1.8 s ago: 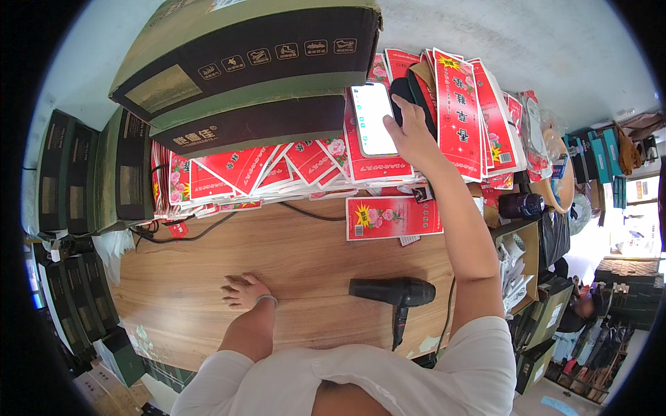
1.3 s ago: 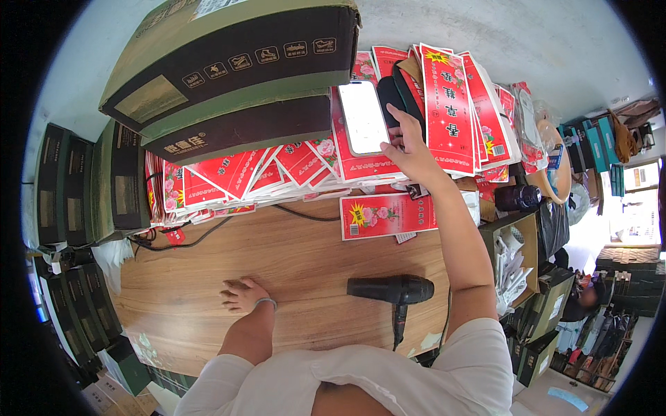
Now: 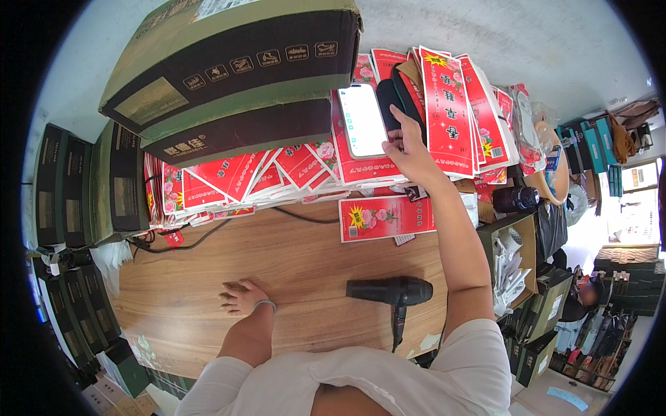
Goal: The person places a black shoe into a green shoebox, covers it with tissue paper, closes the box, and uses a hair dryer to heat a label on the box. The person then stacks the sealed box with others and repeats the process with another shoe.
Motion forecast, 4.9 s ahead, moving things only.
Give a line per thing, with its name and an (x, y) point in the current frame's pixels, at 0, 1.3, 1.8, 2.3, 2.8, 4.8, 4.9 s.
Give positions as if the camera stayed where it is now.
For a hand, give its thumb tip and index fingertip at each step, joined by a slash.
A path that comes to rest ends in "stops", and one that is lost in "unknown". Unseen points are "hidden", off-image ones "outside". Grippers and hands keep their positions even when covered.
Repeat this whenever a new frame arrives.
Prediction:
smartphone: (362, 121) (359, 119) (359, 83) hidden hidden hidden hidden
left hand: (240, 281)/(221, 286) (242, 281)/(223, 286) (252, 279)/(233, 273) (271, 361)/(262, 353) (241, 371)/(238, 365) (138, 387)/(123, 378) (139, 388)/(124, 379)
right hand: (382, 147)/(392, 108) (350, 143)/(394, 111) (351, 170)/(363, 144) (330, 317)/(324, 298) (287, 337)/(293, 317) (234, 406)/(242, 398) (236, 406)/(245, 398)

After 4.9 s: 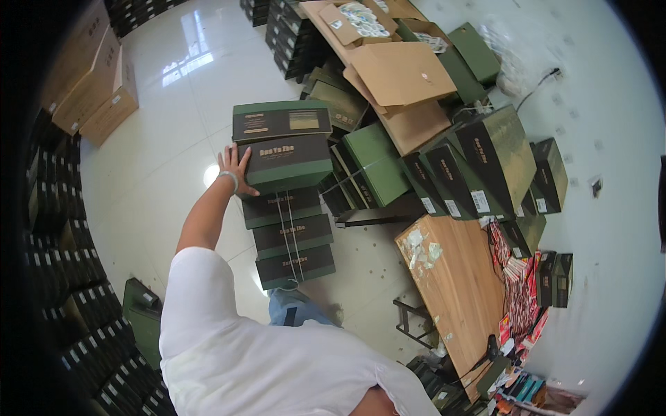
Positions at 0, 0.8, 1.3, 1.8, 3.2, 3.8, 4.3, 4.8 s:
green shoebox without shipping label: (285, 163) (401, 293) (461, 312) (456, 304) (498, 290) (499, 299) stops
left hand: (258, 194)/(248, 148) (329, 314)/(348, 287) (404, 302)/(427, 309) (418, 256)/(411, 255) (426, 269)/(424, 262) (410, 259)/(414, 245) (468, 308)/(480, 297) (436, 377)/(439, 376)
right hand: (377, 346)/(385, 345) (378, 350)/(383, 347) (401, 360)/(403, 358) (436, 343)/(428, 338) (490, 281)/(498, 280) (478, 300)/(478, 295) (377, 382)/(372, 382) (332, 401)/(329, 399)

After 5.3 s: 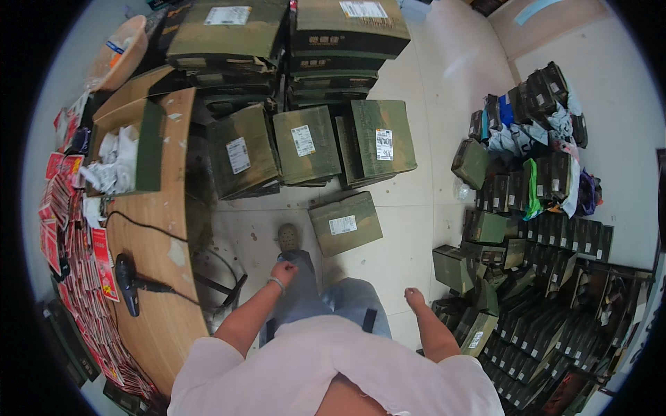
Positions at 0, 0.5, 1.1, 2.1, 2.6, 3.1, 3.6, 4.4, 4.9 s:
green shoebox with white shipping label: (344, 224) (344, 224) (343, 235) (208, 366) (190, 349) (175, 356) (173, 369) (149, 351) (149, 351)
red insole packet: hidden hidden hidden hidden hidden hidden hidden (179, 344) (154, 351)
left hand: (296, 268)/(292, 268) (299, 235)/(302, 243) (298, 242)/(308, 244) (234, 399)/(230, 382) (214, 390)/(219, 388) (199, 392)/(206, 387) outside/(199, 415) (216, 392)/(211, 386) (211, 389)/(205, 384)
right hand: (403, 289)/(405, 290) (383, 231)/(388, 235) (376, 250)/(379, 245) (193, 346)/(188, 326) (204, 350)/(182, 330) (147, 327)/(136, 307) (126, 322)/(151, 327) (197, 365)/(176, 359) (176, 373)/(168, 372)

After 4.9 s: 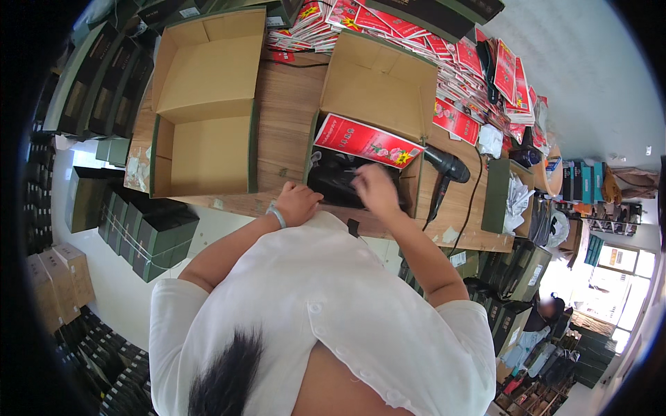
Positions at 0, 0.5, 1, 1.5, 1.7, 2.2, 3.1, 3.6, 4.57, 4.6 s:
white patterned tissue paper: hidden hidden (334, 186) (222, 127) (195, 101) (200, 101) (213, 99) (212, 95) (223, 103) (224, 103)
black shoe: (349, 185) (353, 183) (388, 171) (369, 181) (356, 193) stops
left hand: (314, 207)/(320, 198) (310, 173)/(318, 151) (328, 193)/(325, 187) (97, 123)/(96, 123) unknown
right hand: (361, 181)/(365, 169) (353, 193)/(359, 160) (387, 175)/(402, 149) (369, 192)/(383, 159) (342, 193)/(365, 143) (306, 52)/(305, 41) (210, 84)/(212, 67) (185, 113)/(185, 88) (238, 122)/(239, 87) (241, 121)/(241, 87)

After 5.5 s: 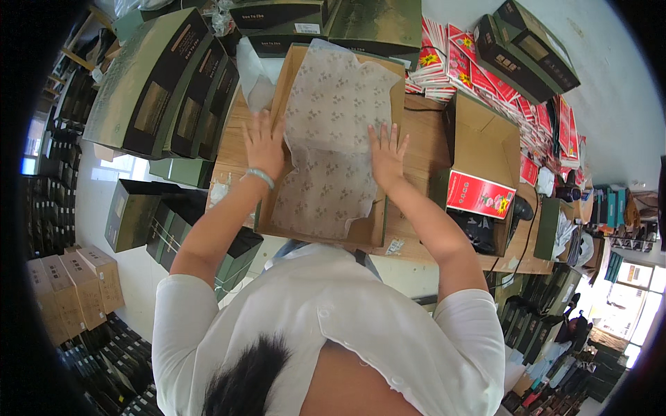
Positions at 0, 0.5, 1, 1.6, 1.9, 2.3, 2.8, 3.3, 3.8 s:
white patterned tissue paper: (331, 144) (335, 144) (328, 141) (326, 143) (327, 143) (335, 121) stops
black shoe: (473, 237) (473, 237) (473, 237) (473, 237) (473, 237) (473, 237) (463, 232) (501, 230) (341, 190)
left hand: (280, 150)/(286, 126) (298, 185)/(288, 166) (304, 203)/(300, 168) (300, 211)/(298, 162) (284, 211)/(298, 178) (295, 218)/(288, 188) (283, 210)/(278, 203) (280, 213)/(275, 201) (278, 215)/(268, 196)
right hand: (377, 158)/(369, 132) (359, 234)/(350, 220) (351, 202)/(349, 179) (358, 209)/(350, 178) (361, 210)/(352, 188) (398, 210)/(403, 199) (446, 239)/(457, 212) (498, 245)/(511, 214) (344, 182)/(355, 151)

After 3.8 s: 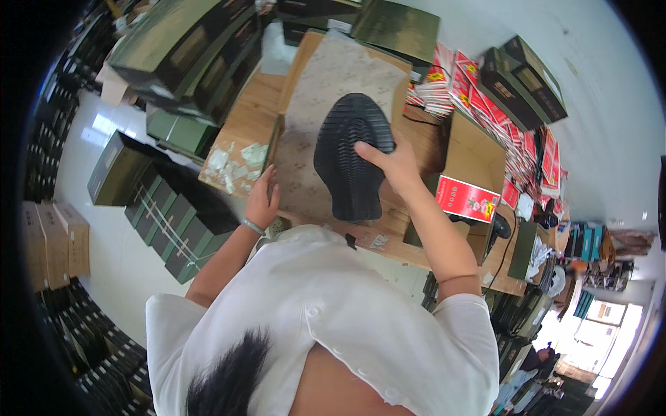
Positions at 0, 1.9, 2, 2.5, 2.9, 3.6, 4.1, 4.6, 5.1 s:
black shoe: (354, 156) (323, 202) stops
black shoe: hidden (439, 208) (440, 209) (462, 207) (336, 145) (319, 165) (323, 165) stops
red insole packet: (466, 199) (466, 199) (466, 199) (466, 199) (466, 199) (466, 199) (466, 199) (457, 175) (448, 148)
left hand: (275, 188)/(269, 167) (275, 195)/(278, 192) (275, 194)/(279, 192) (282, 196)/(286, 196) (286, 196)/(288, 195) (286, 197)/(289, 193) (284, 191)/(284, 184) (303, 216)/(305, 189) (288, 205)/(286, 186)
right hand: (358, 149)/(367, 131) (454, 216)/(463, 199) (454, 218)/(463, 200) (474, 231)/(492, 220) (376, 171)/(381, 144) (338, 168)/(340, 151) (328, 169)/(333, 149) (453, 177)/(474, 187) (460, 186)/(459, 186)

